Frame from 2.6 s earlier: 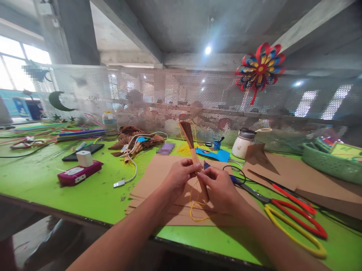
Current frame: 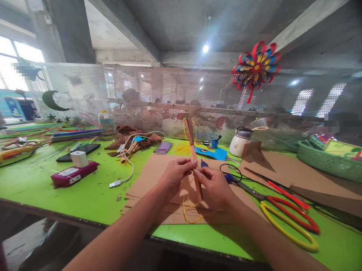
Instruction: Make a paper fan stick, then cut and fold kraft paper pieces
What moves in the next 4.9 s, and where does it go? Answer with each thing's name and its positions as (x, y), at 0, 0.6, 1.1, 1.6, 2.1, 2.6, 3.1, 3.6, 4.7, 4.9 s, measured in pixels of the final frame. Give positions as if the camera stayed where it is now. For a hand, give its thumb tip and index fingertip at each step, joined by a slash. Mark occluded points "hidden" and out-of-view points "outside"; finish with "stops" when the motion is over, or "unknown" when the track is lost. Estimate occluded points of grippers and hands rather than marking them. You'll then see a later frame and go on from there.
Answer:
brown paper fan stick with yellow string: (193, 157) (195, 155) (198, 159) stops
left hand: (199, 163)/(198, 166) (198, 162)/(201, 164) (202, 164)/(204, 166) (204, 166)/(205, 165) (205, 166)/(205, 166) (205, 167)/(205, 167) (206, 167)/(204, 166) (205, 167)/(203, 166) (202, 163)/(202, 164) (202, 163)/(202, 164)
right hand: (194, 171)/(193, 178) (195, 170)/(192, 178) (206, 167)/(203, 159) (203, 169)/(201, 161) (202, 169)/(200, 162) (204, 169)/(201, 163) (204, 169)/(200, 162) (205, 170)/(200, 161) (206, 169)/(201, 156) (206, 169)/(200, 158)

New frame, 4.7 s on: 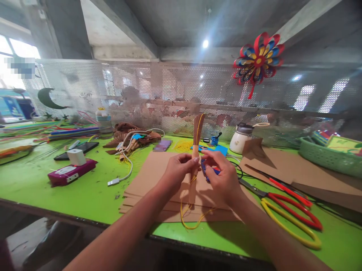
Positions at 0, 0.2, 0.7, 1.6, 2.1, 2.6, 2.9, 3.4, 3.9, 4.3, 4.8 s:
brown paper fan stick with yellow string: (195, 158) (196, 158) (197, 161) (197, 163) (191, 159) (191, 154) (191, 155) (189, 154) (179, 147) (170, 148) (167, 149)
left hand: (201, 160)/(201, 161) (202, 160)/(201, 161) (204, 164)/(203, 165) (203, 163)/(204, 163) (196, 156)/(196, 160) (197, 156)/(194, 160) (195, 156)/(195, 161) (192, 154)/(193, 159) (181, 148)/(181, 148) (171, 148)/(172, 147) (167, 148)/(168, 147)
right hand: (206, 166)/(200, 153) (205, 167)/(199, 155) (204, 167)/(199, 159) (204, 169)/(199, 159) (199, 165)/(197, 160) (191, 169)/(190, 178) (191, 170)/(190, 178) (190, 178)/(185, 178) (186, 189)/(182, 178) (194, 180)/(190, 189) (236, 216)/(220, 229)

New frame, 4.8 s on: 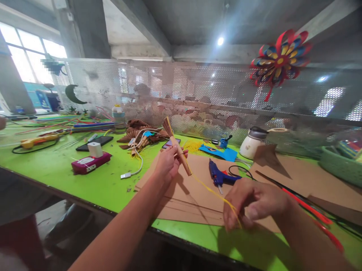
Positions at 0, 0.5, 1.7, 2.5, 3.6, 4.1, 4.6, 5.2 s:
brown paper fan stick with yellow string: (178, 148) (179, 146) (198, 159) (191, 152) (199, 155) (199, 152) stops
left hand: (178, 147)/(179, 146) (179, 146)/(180, 146) (201, 155)/(201, 157) (191, 151)/(192, 152) (203, 155)/(202, 155) stops
right hand: (247, 223)/(228, 233) (239, 206)/(225, 213) (200, 185)/(206, 198) (210, 180)/(210, 184) (197, 180)/(197, 184) (193, 187)/(197, 197) (195, 185)/(199, 194) (198, 182)/(207, 192)

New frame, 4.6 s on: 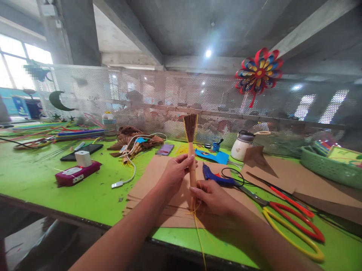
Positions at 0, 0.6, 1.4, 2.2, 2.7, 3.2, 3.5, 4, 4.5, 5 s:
left hand: (197, 157)/(196, 159) (197, 158)/(197, 159) (189, 158)/(193, 158) (188, 158)/(192, 155) (191, 157)/(198, 153) (195, 158)/(198, 157) (195, 159)/(198, 156) (197, 160)/(199, 159) (197, 161)/(192, 158) (189, 153)/(196, 158)
right hand: (189, 189)/(194, 199) (193, 187)/(202, 197) (197, 189)/(202, 201) (207, 194)/(209, 207) (187, 191)/(187, 198) (187, 189)/(191, 196) (188, 190)/(189, 197) (194, 193)/(183, 193) (190, 189)/(192, 195) (192, 185)/(194, 192)

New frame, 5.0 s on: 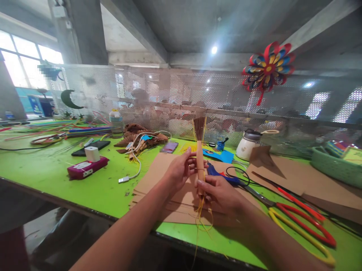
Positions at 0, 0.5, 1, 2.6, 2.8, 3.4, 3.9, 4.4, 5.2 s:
brown paper fan stick with yellow string: (200, 157) (198, 153) (196, 155) (188, 154) (187, 153) (192, 151) (194, 151) (195, 149) (198, 152)
left hand: (193, 151)/(200, 156) (201, 157)/(202, 159) (202, 161)/(200, 160) (190, 154)/(191, 156) (189, 153)/(190, 156) (193, 152)/(197, 150) (197, 154)/(198, 155) (199, 157)/(199, 155) (205, 161)/(202, 160)
right hand: (196, 182)/(198, 189) (198, 180)/(209, 189) (195, 181)/(201, 190) (191, 199)/(184, 213) (191, 200)/(186, 215) (203, 176)/(206, 191) (196, 181)/(198, 194) (196, 180)/(199, 194) (196, 180)/(199, 191)

